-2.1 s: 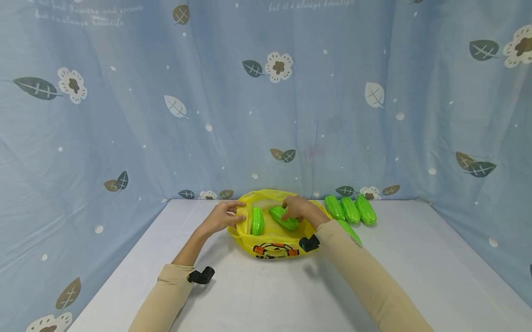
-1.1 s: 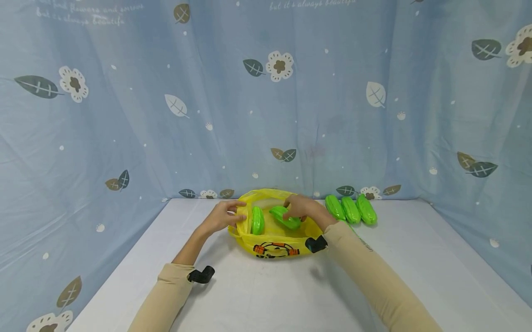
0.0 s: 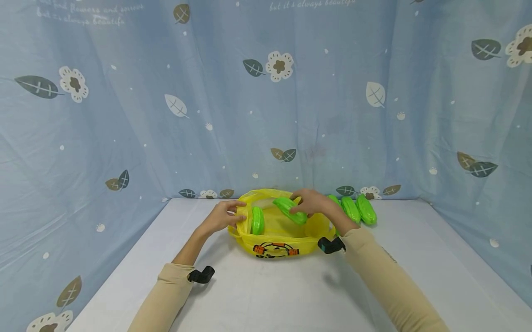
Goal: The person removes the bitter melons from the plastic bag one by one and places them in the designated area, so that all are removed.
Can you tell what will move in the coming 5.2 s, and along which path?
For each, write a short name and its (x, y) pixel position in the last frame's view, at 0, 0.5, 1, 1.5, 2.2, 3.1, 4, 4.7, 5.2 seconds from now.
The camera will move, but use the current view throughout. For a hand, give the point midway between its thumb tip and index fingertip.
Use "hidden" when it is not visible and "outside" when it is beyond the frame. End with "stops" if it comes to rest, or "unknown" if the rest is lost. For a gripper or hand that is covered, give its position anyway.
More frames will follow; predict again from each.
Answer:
green bitter melon: (290, 210) (296, 208) (304, 209) (311, 211) (324, 214) (340, 216) (355, 218) (361, 222) (366, 227)
right hand: (288, 207) (294, 205) (302, 206) (310, 208) (323, 210) (339, 213) (354, 215) (360, 219) (367, 224)

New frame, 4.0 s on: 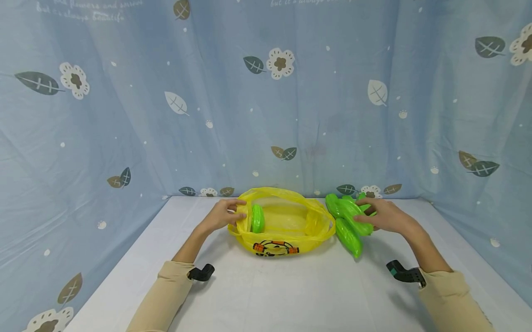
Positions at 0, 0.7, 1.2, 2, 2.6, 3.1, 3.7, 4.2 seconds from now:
green bitter melon: (355, 217) (361, 221) (366, 225) (370, 234) (370, 239) stops
right hand: (354, 214) (360, 218) (367, 223) (372, 231) (371, 237) stops

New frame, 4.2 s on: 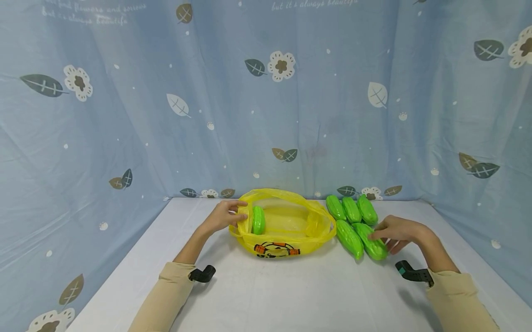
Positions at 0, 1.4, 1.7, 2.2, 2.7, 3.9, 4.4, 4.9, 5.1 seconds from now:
right hand: (372, 240) (375, 225) (373, 222) (370, 221) (365, 221) (348, 224) (342, 225) (331, 219) (329, 218)

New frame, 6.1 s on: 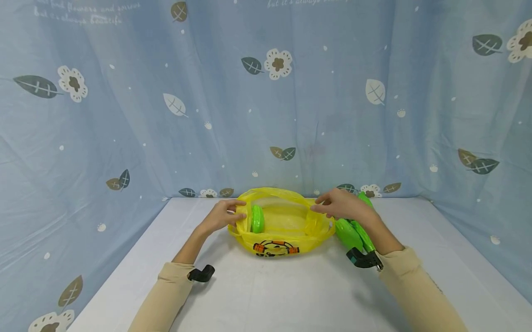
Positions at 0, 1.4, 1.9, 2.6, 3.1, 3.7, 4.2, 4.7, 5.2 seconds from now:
right hand: (312, 208) (293, 213) (284, 215) (275, 223) (271, 226) (265, 229) (263, 225) (260, 218) (258, 215)

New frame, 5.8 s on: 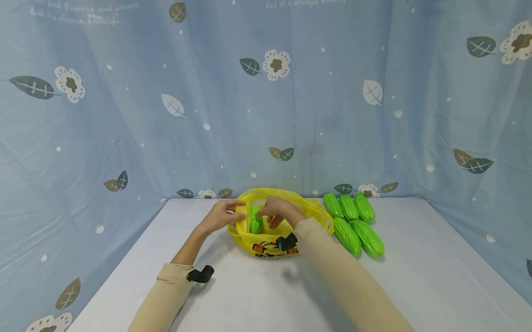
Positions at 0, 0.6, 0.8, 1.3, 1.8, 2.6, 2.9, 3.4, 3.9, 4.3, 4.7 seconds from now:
green bitter melon: (256, 220) (256, 220) (257, 220) (259, 219) (260, 219) (261, 219) (261, 219) (262, 218) (265, 215) (270, 214) (275, 215)
right hand: (257, 218) (253, 220) (253, 218) (256, 217) (258, 218) (259, 218) (259, 219) (260, 219) (263, 217) (268, 214) (273, 212)

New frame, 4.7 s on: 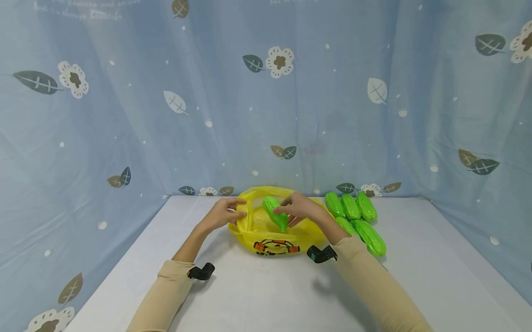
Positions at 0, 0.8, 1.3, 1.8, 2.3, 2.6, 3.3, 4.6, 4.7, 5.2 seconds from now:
green bitter melon: (276, 214) (293, 214) (302, 214) (312, 214) (320, 210) (328, 211) (352, 213) (376, 217) (379, 218) (386, 225)
right hand: (274, 211) (294, 210) (302, 209) (312, 209) (322, 205) (329, 205) (354, 208) (383, 212) (384, 213) (392, 221)

